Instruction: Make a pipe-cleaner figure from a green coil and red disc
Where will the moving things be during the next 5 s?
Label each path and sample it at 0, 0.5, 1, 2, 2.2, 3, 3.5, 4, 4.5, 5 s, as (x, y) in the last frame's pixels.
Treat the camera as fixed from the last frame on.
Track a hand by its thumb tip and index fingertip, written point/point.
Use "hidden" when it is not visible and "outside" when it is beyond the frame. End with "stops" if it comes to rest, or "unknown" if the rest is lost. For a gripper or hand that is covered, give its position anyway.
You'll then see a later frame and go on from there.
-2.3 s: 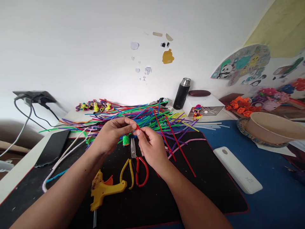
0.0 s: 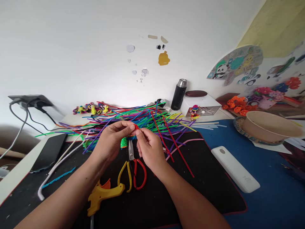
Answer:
red pipe cleaner: (136, 127) (134, 129) (128, 135) (131, 130) (132, 130) (134, 127) (135, 127) (138, 127) (132, 131) (128, 138)
left hand: (138, 126)/(134, 127) (133, 130)/(132, 126) (129, 136)/(130, 132) (131, 130)/(129, 130) (131, 129)/(129, 128) (132, 125)/(130, 126) (134, 126)/(132, 127) (137, 127)/(136, 129) (129, 129)/(129, 126) (127, 143)/(126, 138)
right hand: (136, 129)/(134, 140) (135, 129)/(129, 137) (128, 137)/(122, 144) (132, 133)/(127, 141) (131, 134)/(126, 143) (132, 132)/(131, 140) (136, 128)/(132, 135) (137, 129)/(132, 135) (132, 133)/(129, 142) (127, 140)/(125, 146)

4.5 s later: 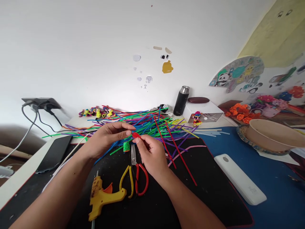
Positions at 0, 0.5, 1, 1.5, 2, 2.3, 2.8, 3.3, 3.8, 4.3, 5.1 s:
red pipe cleaner: (136, 135) (132, 142) (132, 138) (132, 135) (133, 136) (132, 136) (126, 138) (125, 126) (129, 133) (126, 137) (136, 145)
left hand: (134, 134)/(134, 130) (131, 147)/(131, 142) (129, 139)/(129, 139) (131, 132)/(129, 133) (131, 131)/(131, 131) (130, 129)/(129, 132) (114, 116)/(113, 123) (102, 111)/(98, 115) (113, 114)/(110, 120) (120, 119)/(116, 123) (137, 136)/(135, 140)
right hand: (137, 138)/(133, 146) (131, 144)/(128, 151) (133, 141)/(131, 144) (134, 141)/(128, 144) (131, 141)/(125, 149) (129, 142)/(123, 149) (120, 151)/(119, 154) (114, 160)/(124, 165) (125, 146)/(140, 160) (137, 137)/(138, 146) (133, 139)/(134, 145)

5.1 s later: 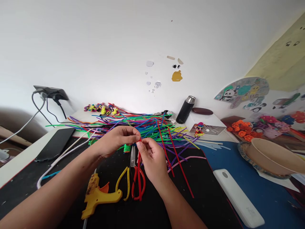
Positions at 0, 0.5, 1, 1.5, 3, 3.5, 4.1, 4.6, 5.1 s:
red pipe cleaner: (140, 148) (141, 141) (141, 138) (142, 137) (136, 142) (135, 144) (139, 139) (143, 138) (145, 137)
left hand: (142, 138)/(139, 141) (141, 142)/(139, 141) (141, 138)/(138, 138) (142, 136)/(139, 136) (136, 143)/(137, 142) (136, 146)/(134, 147) (142, 137)/(139, 138) (144, 136)/(141, 137) (147, 135)/(143, 135)
right hand: (138, 141)/(137, 146) (139, 140)/(138, 150) (141, 139)/(138, 145) (142, 139)/(139, 145) (136, 145)/(132, 152) (134, 147)/(130, 152) (140, 141)/(133, 147) (143, 140)/(138, 148) (144, 139)/(141, 150)

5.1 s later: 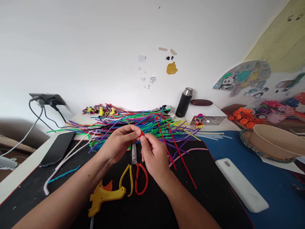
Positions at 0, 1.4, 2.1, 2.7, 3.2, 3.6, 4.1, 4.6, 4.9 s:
red pipe cleaner: (142, 134) (133, 145) (132, 142) (134, 139) (138, 136) (141, 135) (140, 138) (134, 144) (136, 141)
left hand: (143, 132)/(140, 133) (131, 146)/(129, 148) (131, 146)/(128, 147) (136, 137)/(132, 139) (140, 133)/(136, 135) (143, 132)/(139, 135) (141, 139)/(138, 140) (134, 146)/(132, 147) (138, 140)/(134, 143)
right hand: (141, 136)/(140, 147) (131, 146)/(130, 155) (135, 142)/(132, 149) (135, 141)/(132, 148) (137, 138)/(131, 145) (139, 137)/(138, 147) (140, 140)/(139, 150) (134, 147)/(134, 157) (134, 143)/(132, 151)

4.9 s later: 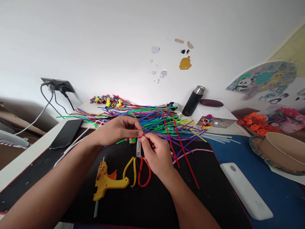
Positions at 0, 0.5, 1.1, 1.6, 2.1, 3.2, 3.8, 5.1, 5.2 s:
red pipe cleaner: (143, 135) (146, 130) (151, 129) (149, 132) (141, 137) (147, 128) (147, 129) (151, 127) (152, 128)
left hand: (146, 134)/(141, 137) (149, 131)/(144, 130) (155, 128)/(148, 129) (150, 127)/(147, 133) (141, 137)/(140, 140) (148, 127)/(144, 129) (149, 127)/(144, 129) (153, 128)/(149, 129) (153, 127)/(149, 128)
right hand: (142, 137)/(139, 145) (147, 132)/(140, 139) (149, 132)/(148, 144) (147, 133)/(143, 143) (140, 140)/(138, 151) (146, 132)/(142, 144) (146, 131)/(140, 142) (150, 129)/(146, 139) (151, 129)/(148, 140)

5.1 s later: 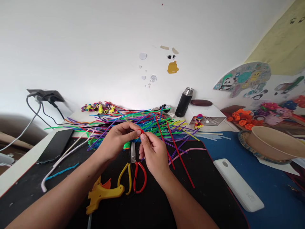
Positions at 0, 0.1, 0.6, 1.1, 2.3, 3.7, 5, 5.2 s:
red pipe cleaner: (142, 132) (143, 132) (134, 139) (130, 145) (138, 133) (133, 143) (138, 137) (136, 139)
left hand: (144, 132)/(141, 133) (144, 131)/(141, 133) (135, 136)/(135, 138) (129, 146)/(129, 147) (139, 131)/(136, 133) (133, 144)/(131, 146) (143, 137)/(137, 141) (138, 135)/(132, 143)
right hand: (141, 133)/(139, 143) (142, 133)/(140, 144) (135, 140)/(133, 150) (129, 147)/(130, 158) (140, 136)/(133, 142) (134, 146)/(139, 157) (139, 138)/(139, 150) (138, 139)/(137, 151)

